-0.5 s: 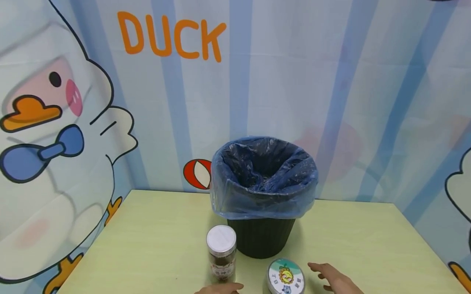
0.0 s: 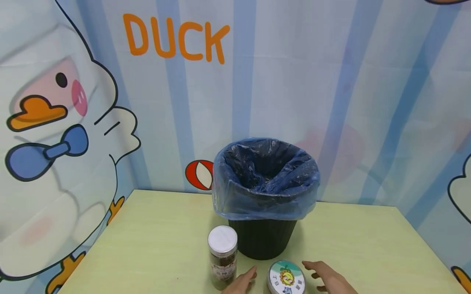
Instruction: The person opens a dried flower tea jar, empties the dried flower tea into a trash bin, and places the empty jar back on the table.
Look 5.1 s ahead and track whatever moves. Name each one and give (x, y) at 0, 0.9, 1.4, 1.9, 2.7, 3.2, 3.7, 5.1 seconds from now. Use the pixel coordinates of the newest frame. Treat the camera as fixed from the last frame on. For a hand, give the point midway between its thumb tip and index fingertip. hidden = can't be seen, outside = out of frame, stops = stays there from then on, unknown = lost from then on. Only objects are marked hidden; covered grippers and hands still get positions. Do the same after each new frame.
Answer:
left hand: (257, 270) (270, 265) unknown
right hand: (296, 268) (284, 268) (276, 266) (275, 268) (275, 267) (274, 267) (274, 266) (275, 262)

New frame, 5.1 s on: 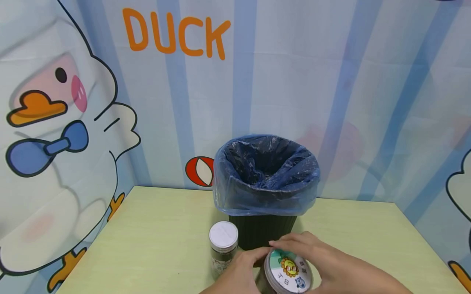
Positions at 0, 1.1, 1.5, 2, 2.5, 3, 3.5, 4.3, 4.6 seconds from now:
right hand: (275, 257) (274, 267) (267, 247) (268, 259) (271, 267) (267, 256) (268, 261) (266, 248) (267, 256)

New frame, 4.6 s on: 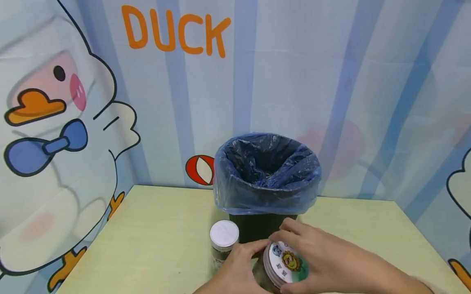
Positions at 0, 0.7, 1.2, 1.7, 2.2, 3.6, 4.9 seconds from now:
round jar lid with cartoon label: (288, 262) (288, 262) (289, 268) (284, 262) (288, 267) (297, 261) (322, 258)
right hand: (269, 255) (266, 255) (272, 273) (266, 253) (272, 268) (283, 259) (303, 254)

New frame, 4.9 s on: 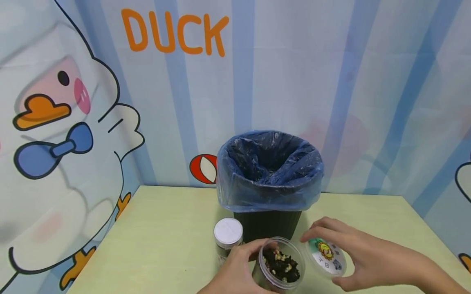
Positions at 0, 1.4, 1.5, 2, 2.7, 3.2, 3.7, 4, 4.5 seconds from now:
wide clear plastic tea jar: (278, 267) (277, 266) (277, 266) (278, 264) (270, 247) (264, 240) (252, 225) (242, 217) (226, 203)
round jar lid with cartoon label: (325, 255) (329, 274) (329, 276) (331, 281) (332, 285) stops
left hand: (277, 254) (275, 255) (275, 254) (276, 252) (270, 240) (265, 231) (252, 217) (244, 210) (230, 197)
right hand: (307, 251) (308, 268) (308, 270) (311, 273) (312, 275) (312, 276) (311, 276) stops

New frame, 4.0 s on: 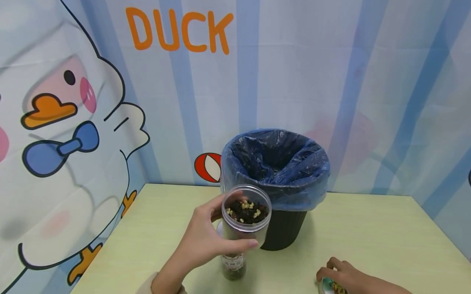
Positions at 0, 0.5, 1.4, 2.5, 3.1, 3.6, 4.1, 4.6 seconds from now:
wide clear plastic tea jar: (246, 217) (230, 203) (216, 182) (213, 172) (214, 163) (213, 152) (220, 144) (229, 142)
left hand: (248, 209) (234, 197) (221, 180) (217, 170) (218, 158) (217, 147) (222, 144) (233, 141)
right hand: (315, 278) (313, 278) (314, 274) (329, 176) (324, 150) (316, 148) (315, 149) unknown

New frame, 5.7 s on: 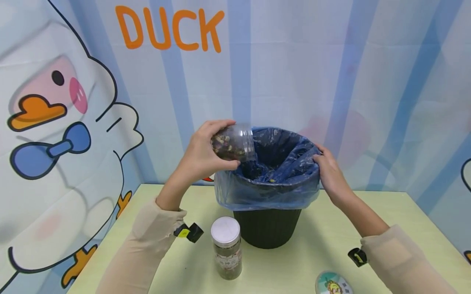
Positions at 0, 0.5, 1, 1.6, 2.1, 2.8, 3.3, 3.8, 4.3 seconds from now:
wide clear plastic tea jar: (234, 143) (237, 145) (239, 146) (238, 146) (240, 147) (244, 146) (247, 145) (247, 144) (252, 143)
left hand: (237, 143) (240, 145) (241, 146) (241, 145) (241, 146) (245, 144) (246, 143) (246, 144) (250, 145)

